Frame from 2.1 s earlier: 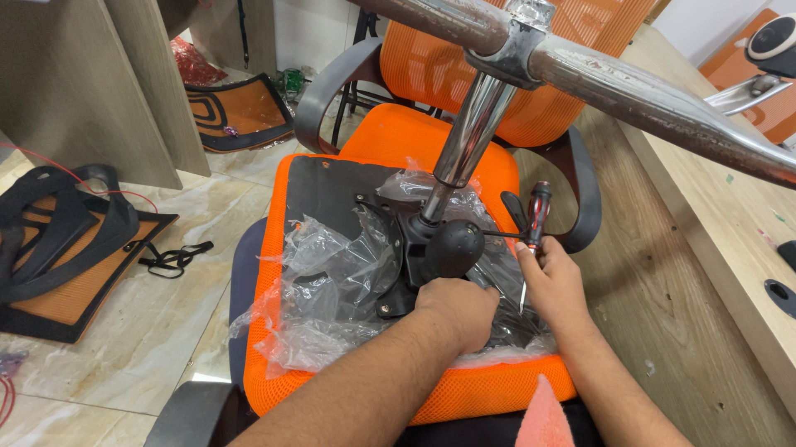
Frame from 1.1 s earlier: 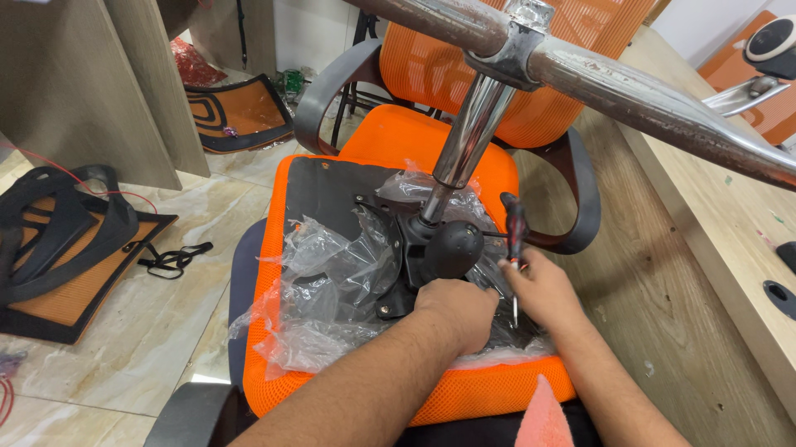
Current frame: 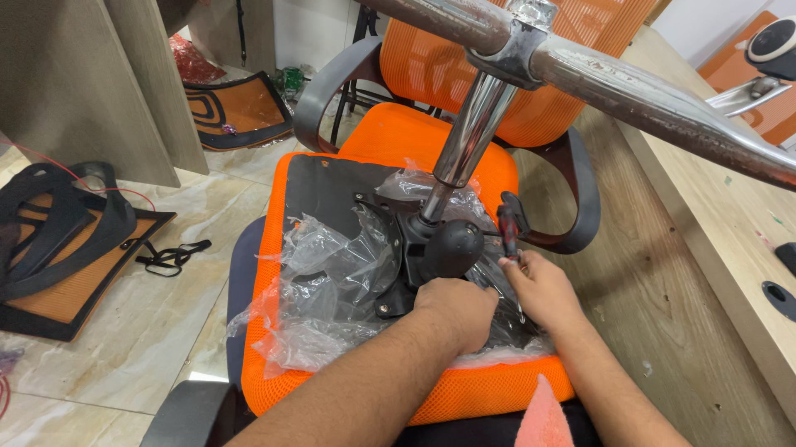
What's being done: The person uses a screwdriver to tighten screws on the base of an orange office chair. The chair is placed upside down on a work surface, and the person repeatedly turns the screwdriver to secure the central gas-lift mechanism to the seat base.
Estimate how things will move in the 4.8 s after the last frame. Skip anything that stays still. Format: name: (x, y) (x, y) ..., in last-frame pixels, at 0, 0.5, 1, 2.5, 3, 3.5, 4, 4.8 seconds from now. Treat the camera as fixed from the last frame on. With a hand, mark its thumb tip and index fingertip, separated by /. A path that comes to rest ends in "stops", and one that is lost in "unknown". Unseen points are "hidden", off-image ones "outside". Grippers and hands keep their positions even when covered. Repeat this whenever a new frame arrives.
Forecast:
red and black screwdriver: (511, 253) (503, 272) (509, 258) (509, 256) (500, 282) (510, 257) (504, 270) (504, 261)
right hand: (503, 262)/(515, 267) (493, 284)/(510, 286) (502, 267)/(508, 271) (502, 269)/(512, 276) (490, 294)/(505, 296) (505, 270)/(511, 275) (496, 280)/(508, 281) (499, 275)/(510, 280)

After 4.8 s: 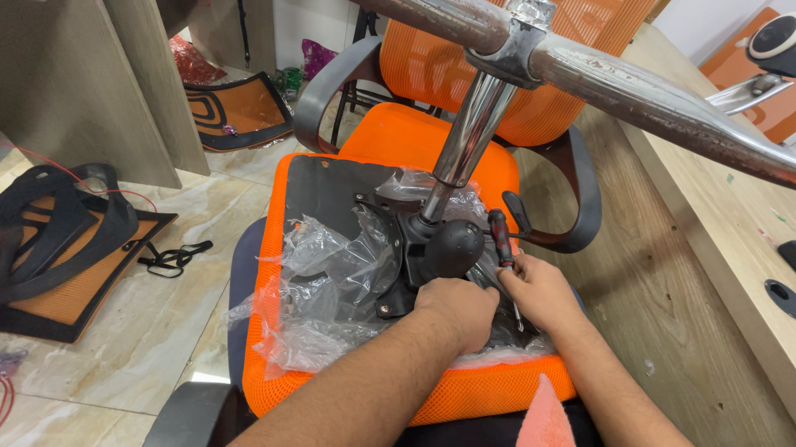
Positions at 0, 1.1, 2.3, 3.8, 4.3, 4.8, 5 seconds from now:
red and black screwdriver: (506, 261) (502, 287) (504, 253) (550, 240) (547, 238) (538, 240) (535, 239)
right hand: (501, 274)/(512, 279) (489, 295)/(505, 293) (500, 272)/(512, 280) (536, 253)/(534, 238) (556, 245)/(537, 234) (539, 252)/(526, 235) (531, 255)/(525, 238)

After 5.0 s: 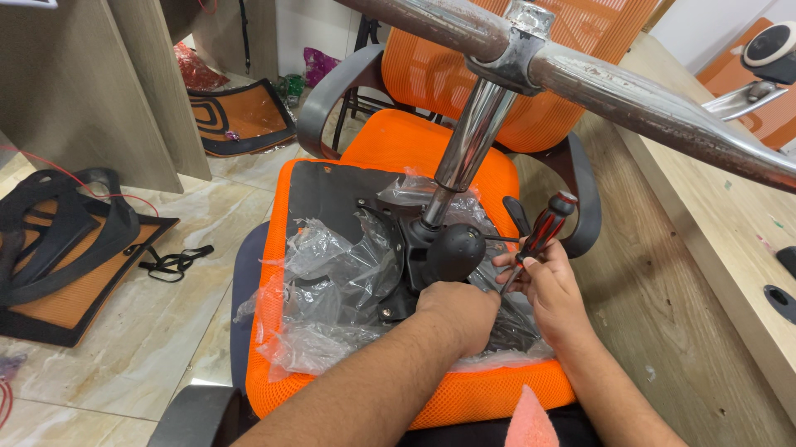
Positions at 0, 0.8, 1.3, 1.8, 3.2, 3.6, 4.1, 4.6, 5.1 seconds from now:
red and black screwdriver: (535, 243) (544, 248) (544, 249) (544, 247) (532, 249) (545, 255) (549, 256) (539, 249) (544, 256)
right hand: (530, 259)/(525, 242) (533, 262)/(542, 235) (531, 258)/(542, 237) (529, 257)/(540, 238) (517, 268)/(517, 251) (526, 254)/(524, 254) (516, 258)/(523, 258) (523, 263)/(521, 251) (540, 269)/(526, 251)

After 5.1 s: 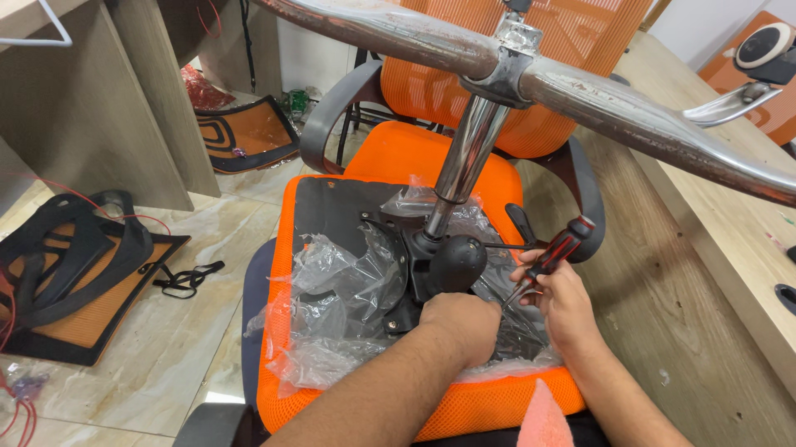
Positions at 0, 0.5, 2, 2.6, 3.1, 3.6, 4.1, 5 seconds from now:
right hand: (543, 275)/(528, 258) (526, 266)/(527, 268) (538, 269)/(525, 259) (532, 262)/(530, 266) (520, 271)/(529, 259) (530, 271)/(519, 260) (540, 264)/(529, 257) (529, 271)/(515, 258)

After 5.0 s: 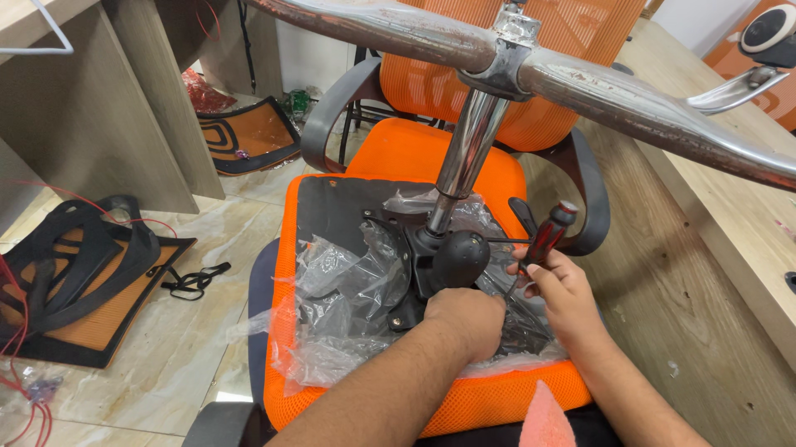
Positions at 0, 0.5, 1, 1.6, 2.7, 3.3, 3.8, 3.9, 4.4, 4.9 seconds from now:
red and black screwdriver: (537, 252) (552, 256) (555, 261) (549, 256) (541, 257) (539, 252) (549, 254) stops
right hand: (533, 267)/(518, 253) (536, 256)/(531, 259) (526, 263)/(530, 266) (526, 261)/(529, 256) (521, 268)/(527, 257) (528, 266)/(521, 253) (542, 267)/(525, 254) (536, 267)/(521, 252) (545, 264)/(525, 254) (528, 261)/(528, 254)

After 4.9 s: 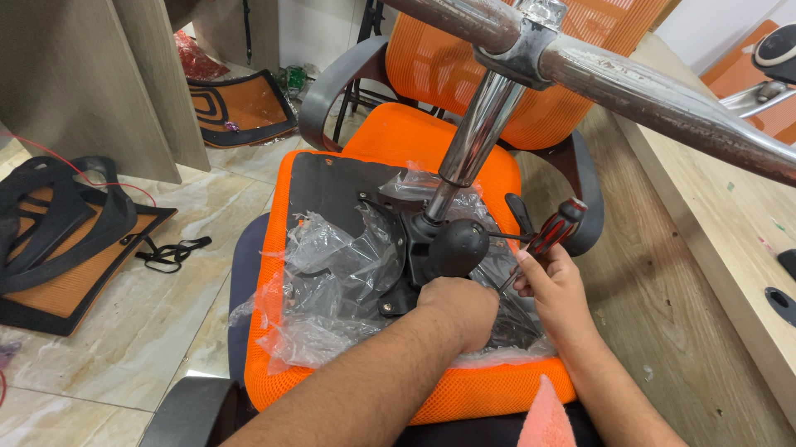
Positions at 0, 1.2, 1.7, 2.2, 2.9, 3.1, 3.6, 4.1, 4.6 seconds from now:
red and black screwdriver: (540, 245) (537, 257) (550, 254) (546, 250) (543, 251) (546, 251) (552, 255) (532, 248) (538, 244)
right hand: (522, 255)/(522, 249) (513, 271)/(521, 257) (537, 261)/(527, 248) (517, 259)/(524, 256) (522, 258)/(521, 255) (538, 253)/(525, 246) (521, 256)/(525, 260) (515, 268)/(513, 252) (544, 259)/(519, 245)

